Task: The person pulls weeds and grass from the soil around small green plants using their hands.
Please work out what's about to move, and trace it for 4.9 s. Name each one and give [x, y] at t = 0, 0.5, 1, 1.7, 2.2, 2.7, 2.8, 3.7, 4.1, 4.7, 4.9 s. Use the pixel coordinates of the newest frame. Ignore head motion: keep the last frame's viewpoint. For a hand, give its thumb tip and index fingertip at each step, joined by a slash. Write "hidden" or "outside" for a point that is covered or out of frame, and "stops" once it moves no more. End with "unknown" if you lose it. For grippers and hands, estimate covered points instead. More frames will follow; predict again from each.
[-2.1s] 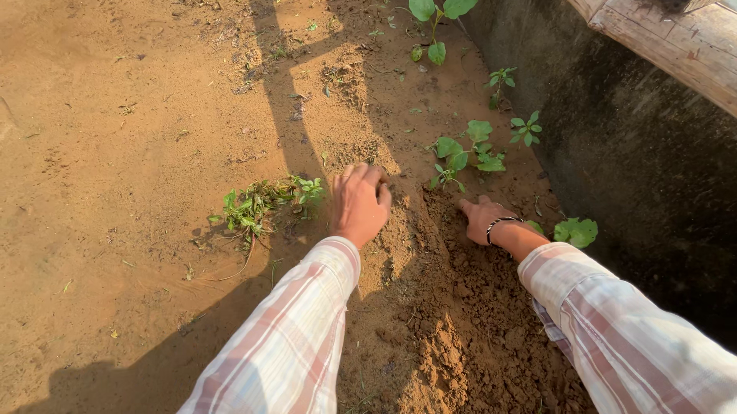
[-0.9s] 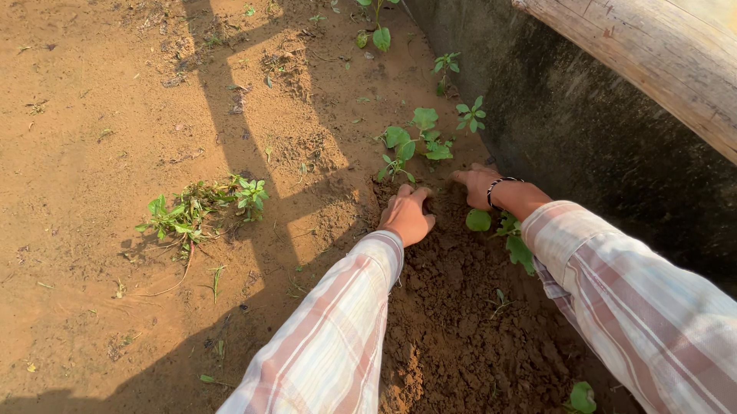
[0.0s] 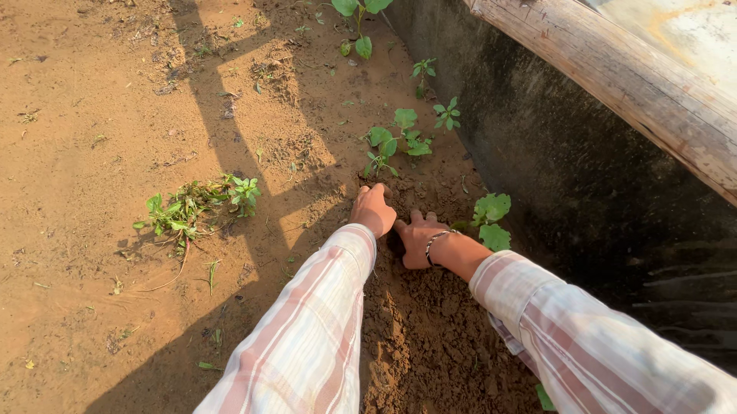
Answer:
left hand: [386, 215]/[389, 197] [437, 259]/[431, 223] [449, 244]/[447, 216] [452, 226]/[457, 203] [453, 234]/[453, 215] [455, 231]/[455, 212] [456, 228]/[454, 206] [439, 249]/[434, 239] [417, 227]/[413, 214] [449, 280]/[454, 265] [418, 245]/[420, 225]
right hand: [416, 252]/[401, 222] [507, 262]/[505, 229] [470, 228]/[472, 214] [477, 230]/[476, 210] [471, 239]/[476, 213] [475, 245]/[473, 214] [475, 242]/[472, 211] [469, 271]/[469, 266] [431, 239]/[423, 213] [448, 221]/[435, 218] [450, 216]/[436, 207]

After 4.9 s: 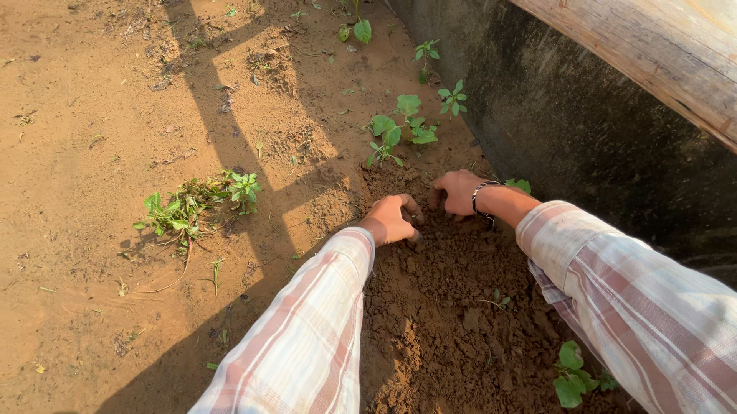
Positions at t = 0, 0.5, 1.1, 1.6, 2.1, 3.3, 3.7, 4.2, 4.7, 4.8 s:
left hand: [420, 242]/[421, 220] [400, 222]/[411, 194] [355, 196]/[361, 183] [362, 182]/[361, 172] [363, 172]/[360, 148] [359, 176]/[371, 155] [369, 174]/[372, 160] [370, 174]/[372, 163] [362, 186]/[363, 168] [364, 178]/[364, 160]
right hand: [452, 209]/[437, 201] [428, 228]/[425, 190] [421, 211]/[413, 204] [414, 228]/[395, 204] [411, 180]/[415, 157] [389, 184]/[393, 166] [386, 179]/[385, 159] [391, 186]/[388, 169] [391, 195]/[395, 176] [384, 182]/[389, 163]

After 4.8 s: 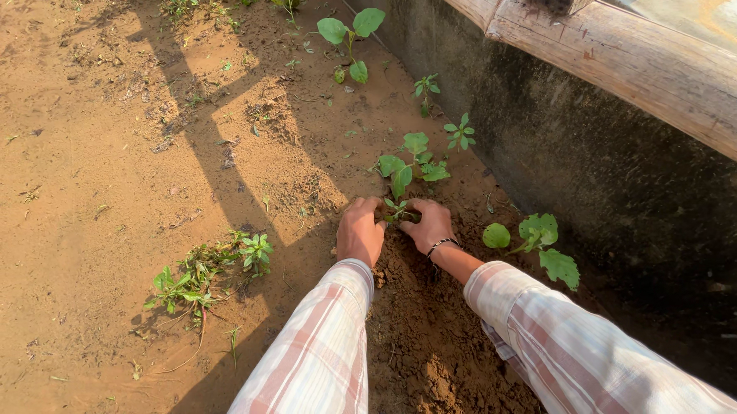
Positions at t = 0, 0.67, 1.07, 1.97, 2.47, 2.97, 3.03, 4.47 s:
left hand: [383, 225]/[381, 207] [385, 232]/[388, 222] [408, 268]/[404, 250] [398, 253]/[400, 223] [397, 253]/[402, 224] [367, 222]/[376, 227] [352, 225]/[361, 229] [254, 241]/[246, 226]
right hand: [402, 225]/[406, 205] [428, 238]/[421, 220] [446, 280]/[435, 251] [485, 204]/[504, 214] [499, 203]/[505, 202] [380, 248]/[373, 240] [368, 256]/[356, 244] [355, 187]/[343, 165]

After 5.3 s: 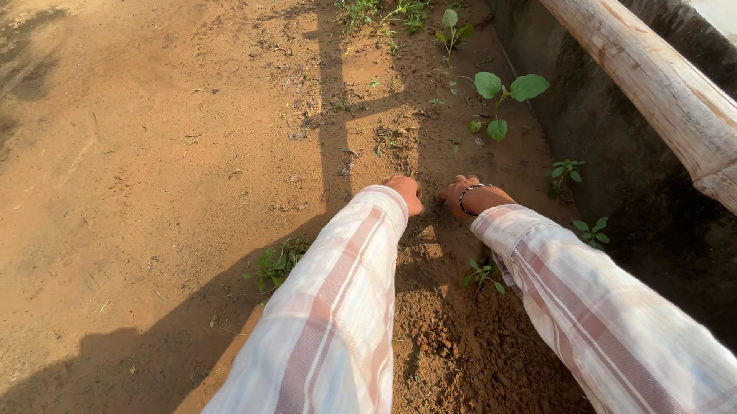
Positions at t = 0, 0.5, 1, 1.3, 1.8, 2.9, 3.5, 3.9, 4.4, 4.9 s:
small green weed sprig: hidden hidden hidden hidden hidden [411, 205] [410, 205] [412, 206] [365, 209] hidden
left hand: [410, 211]/[411, 197] [411, 225]/[419, 205] [401, 225]/[406, 204] [418, 219]/[409, 207] [416, 215]/[417, 197] [414, 207]/[411, 205] [413, 209]/[411, 204] [416, 211]/[413, 206] [367, 216]/[364, 209] [291, 229]/[299, 212]
right hand: [465, 205]/[438, 196] [464, 238]/[451, 234] [473, 203]/[456, 205] [480, 213]/[462, 198] [474, 212]/[456, 200] [464, 225]/[467, 217] [461, 238]/[462, 228] [466, 227]/[467, 222] [468, 246]/[471, 232] [357, 223]/[339, 206]

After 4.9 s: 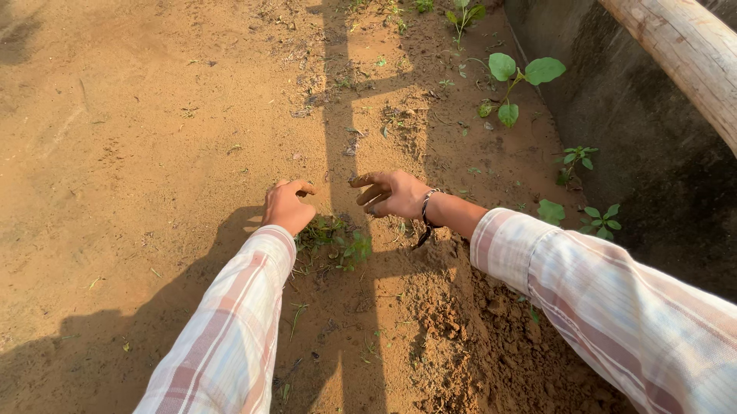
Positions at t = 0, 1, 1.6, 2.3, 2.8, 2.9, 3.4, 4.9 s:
left hand: [306, 210]/[315, 194] [447, 220]/[433, 178] [446, 219]/[432, 178] [449, 218]/[441, 181] [349, 213]/[348, 207] [330, 214]/[323, 202] [461, 218]/[469, 208] [368, 209]/[362, 197]
right hand: [375, 206]/[357, 188] [496, 206]/[475, 186] [504, 221]/[486, 212] [479, 191]/[486, 185] [493, 213]/[474, 207] [500, 219]/[477, 211] [521, 239]/[516, 229] [611, 233]/[607, 232]

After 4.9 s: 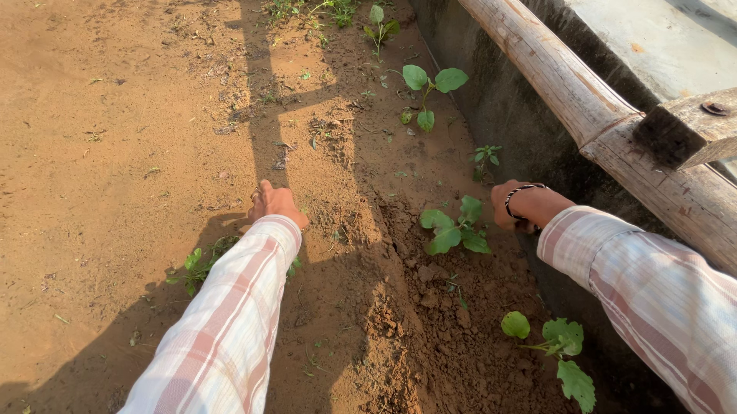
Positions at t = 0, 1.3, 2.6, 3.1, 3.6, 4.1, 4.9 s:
left hand: [298, 222]/[291, 210] [405, 233]/[409, 227] [404, 231]/[408, 226] [401, 231]/[405, 226] stops
right hand: [516, 222]/[514, 222] [494, 204]/[500, 211] [481, 242]/[480, 222] [488, 242]/[483, 231] [489, 224]/[494, 226] [504, 235]/[506, 245] [479, 218]/[490, 208]

